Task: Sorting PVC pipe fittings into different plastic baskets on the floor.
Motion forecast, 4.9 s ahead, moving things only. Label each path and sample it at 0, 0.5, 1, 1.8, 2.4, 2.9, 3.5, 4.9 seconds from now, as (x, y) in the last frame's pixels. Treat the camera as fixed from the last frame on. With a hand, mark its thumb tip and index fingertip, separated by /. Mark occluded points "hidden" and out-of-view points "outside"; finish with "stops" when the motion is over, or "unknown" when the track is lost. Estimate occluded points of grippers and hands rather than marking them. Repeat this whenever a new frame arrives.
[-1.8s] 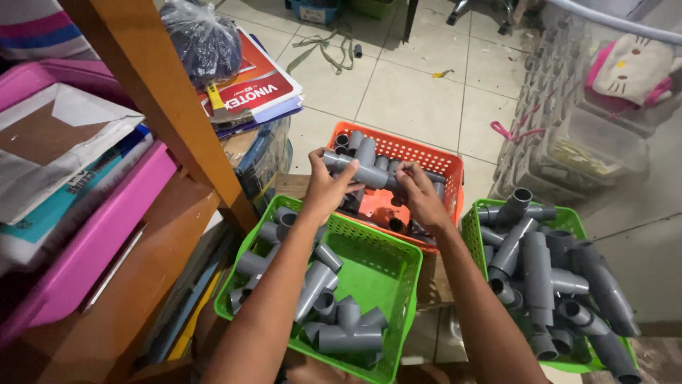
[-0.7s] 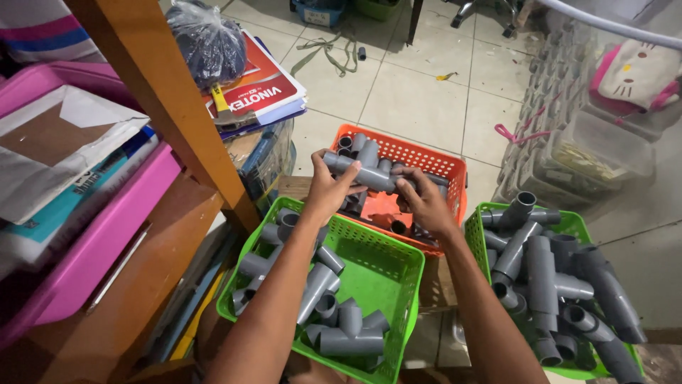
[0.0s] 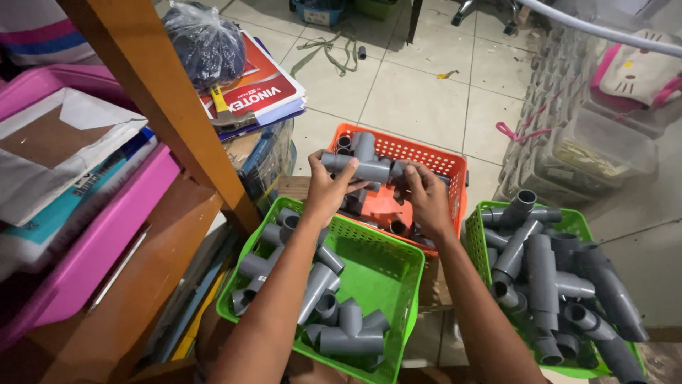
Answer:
short gray PVC pipe: (403, 170) (404, 181) (406, 179) (408, 182) (405, 178) (402, 184) (405, 188) (406, 188)
right hand: (410, 168)/(399, 160) (397, 180)/(394, 171) (396, 179)/(401, 168) (397, 175)/(395, 171) (393, 178)/(396, 165) (391, 184)/(391, 171) (392, 192)/(395, 181) (392, 182)/(395, 180)

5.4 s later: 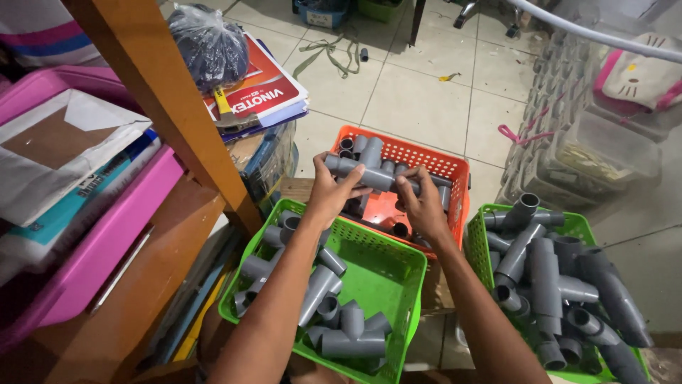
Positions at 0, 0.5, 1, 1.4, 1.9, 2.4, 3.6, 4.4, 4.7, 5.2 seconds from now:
gray PVC tee fitting: (370, 174) (372, 175) (363, 165) (368, 169) (373, 174) (367, 169) (366, 167) (504, 209) (655, 229) (600, 231)
left hand: (360, 167)/(334, 155) (361, 166)/(335, 156) (355, 153)/(326, 151) (363, 162)/(336, 152) (366, 168)/(342, 153) (361, 165)/(335, 153) (358, 163)/(332, 151) (363, 164)/(364, 156) (365, 166)/(367, 163) (367, 167)/(368, 163)
right hand: (400, 178)/(400, 178) (410, 172)/(400, 180) (375, 204)/(367, 189) (377, 204)/(388, 194) (373, 205)/(384, 200) (396, 187)/(401, 174) (403, 176)/(392, 162) (500, 233)/(520, 208) (646, 255)/(677, 243) (619, 252)/(622, 230)

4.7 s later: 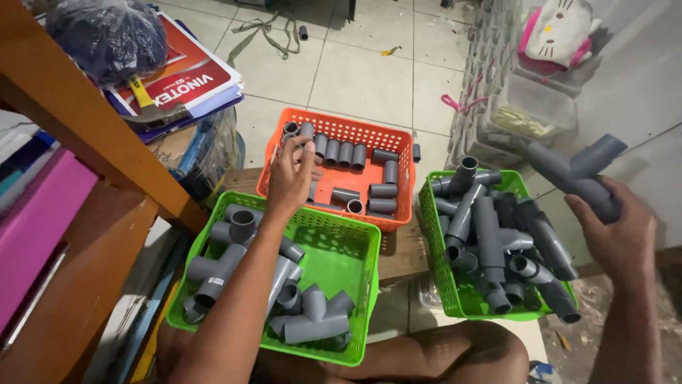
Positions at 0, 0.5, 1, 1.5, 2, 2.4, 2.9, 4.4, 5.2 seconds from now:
gray PVC tee fitting: (575, 174) (534, 183) (518, 181) stops
gray PVC tee fitting: (315, 324) (315, 324) (315, 324) (315, 324) (315, 324) (315, 324) (316, 315) (335, 287) (329, 162)
left hand: (310, 146)/(313, 143) (312, 147)/(313, 143) (313, 147)/(314, 145) (317, 151)/(318, 150) (318, 157)/(319, 155) (323, 160)/(326, 157) (329, 164)/(329, 164) (328, 164)/(326, 164) (334, 161)/(321, 166)
right hand: (571, 199)/(594, 184) (550, 200)/(551, 179) (528, 186)/(530, 174) (555, 189)/(557, 181) (533, 240)/(541, 221) (495, 259)/(494, 223) (323, 360)/(308, 321) (327, 305)/(349, 259) (337, 175)/(353, 159)

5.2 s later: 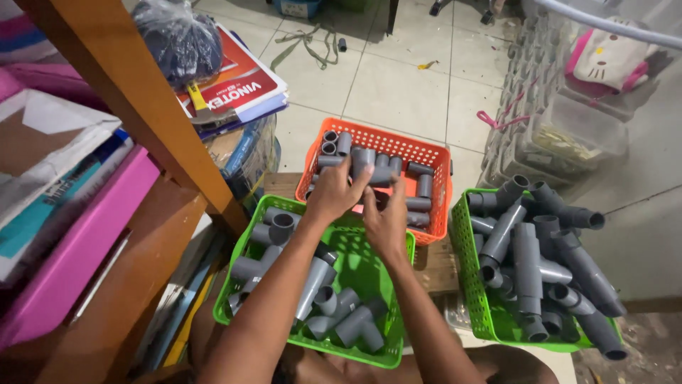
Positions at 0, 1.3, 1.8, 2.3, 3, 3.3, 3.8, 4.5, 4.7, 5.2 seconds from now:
gray PVC tee fitting: (365, 172) (363, 168) (363, 175) (350, 165) (356, 169) (357, 173) (359, 176) (367, 179) (374, 174) (373, 180)
short gray PVC pipe: hidden (408, 171) (392, 173) (345, 137) (346, 139) (349, 141) (355, 147) (352, 157) hidden hidden
short gray PVC pipe: (386, 216) (386, 216) (386, 216) (389, 199) (393, 176) (392, 179) (388, 182) hidden hidden hidden
left hand: (372, 171)/(358, 175) (370, 185)/(371, 155) (370, 191)/(377, 162) (359, 162)/(336, 135) (361, 164)/(339, 127) (364, 167)/(344, 127) (364, 170)/(351, 136) (365, 170)/(346, 147) (363, 166)/(344, 146) (378, 190)/(371, 137)
right hand: (372, 185)/(389, 170) (407, 177)/(425, 155) (387, 182)/(395, 154) (371, 210)/(379, 201) (406, 177)/(406, 170) (405, 178)/(402, 168) (395, 179)/(401, 158) (380, 200)/(405, 157) (384, 199)/(396, 158) (395, 199)/(386, 160)

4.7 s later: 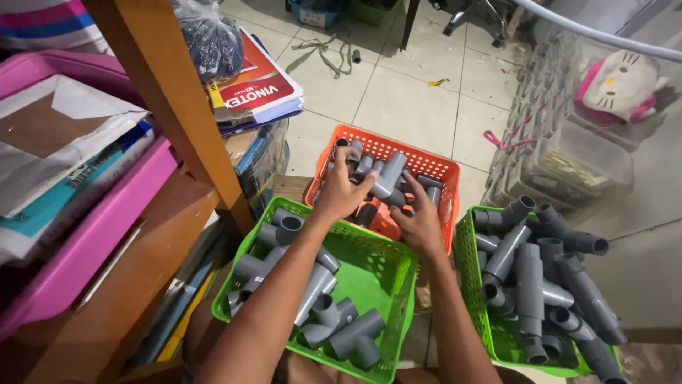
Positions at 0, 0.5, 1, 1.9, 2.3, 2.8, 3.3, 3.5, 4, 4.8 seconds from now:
gray PVC tee fitting: (384, 186) (384, 192) (360, 170) (377, 189) (378, 188) (377, 189) (389, 188) (414, 179) (584, 281) (560, 287)
short gray PVC pipe: hidden hidden hidden (419, 187) (414, 185) (403, 184) (420, 186) (446, 190) (632, 319) (588, 331)
left hand: (375, 177)/(357, 156) (388, 201)/(386, 149) (368, 168)/(347, 136) (381, 186)/(374, 149) (381, 187)/(373, 150) (380, 183)/(377, 149) (362, 161)/(368, 144) (360, 162)/(367, 154) (366, 164)/(367, 164) (368, 168)/(368, 165)
right hand: (392, 211)/(407, 171) (404, 211)/(397, 173) (375, 214)/(375, 198) (428, 189)/(430, 178) (419, 189)/(423, 173) (382, 196)/(411, 172) (402, 188)/(420, 175) (429, 189)/(448, 179) (590, 307)/(628, 301) (560, 314)/(600, 306)

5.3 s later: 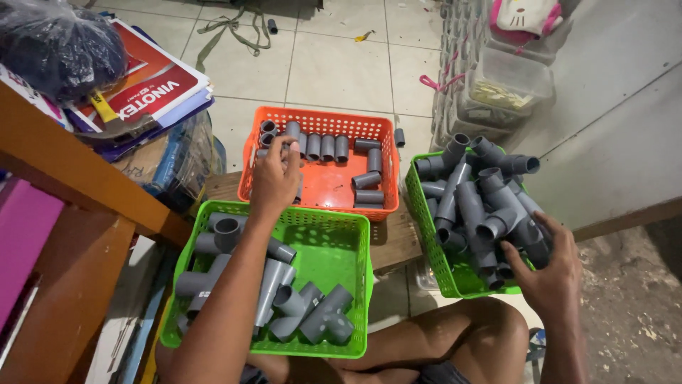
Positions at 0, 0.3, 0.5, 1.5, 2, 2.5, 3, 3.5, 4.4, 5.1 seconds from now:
gray PVC tee fitting: (509, 217) (510, 217) (509, 215) (337, 146) (303, 154) (296, 151) (299, 151) (280, 141) (309, 157) (320, 181)
short gray PVC pipe: (538, 253) (539, 254) (536, 251) (390, 204) (325, 183) (322, 175) (321, 171) (323, 167) hidden hidden
left hand: (296, 146)/(296, 144) (296, 147)/(298, 144) (296, 146)/(298, 144) (292, 143)/(299, 155) (287, 136)/(287, 141) (274, 132)/(269, 136) (280, 128)/(283, 134) (263, 125)/(256, 132) (310, 146)/(291, 125) (249, 126)/(293, 131)
right hand: (508, 246)/(538, 214) (511, 247)/(540, 213) (515, 241)/(533, 212) (347, 167)/(349, 149) (313, 190)/(322, 154) (321, 183)/(330, 168) (320, 177)/(329, 164) (332, 178)/(342, 156) (316, 178)/(341, 139) (384, 164)/(351, 169)

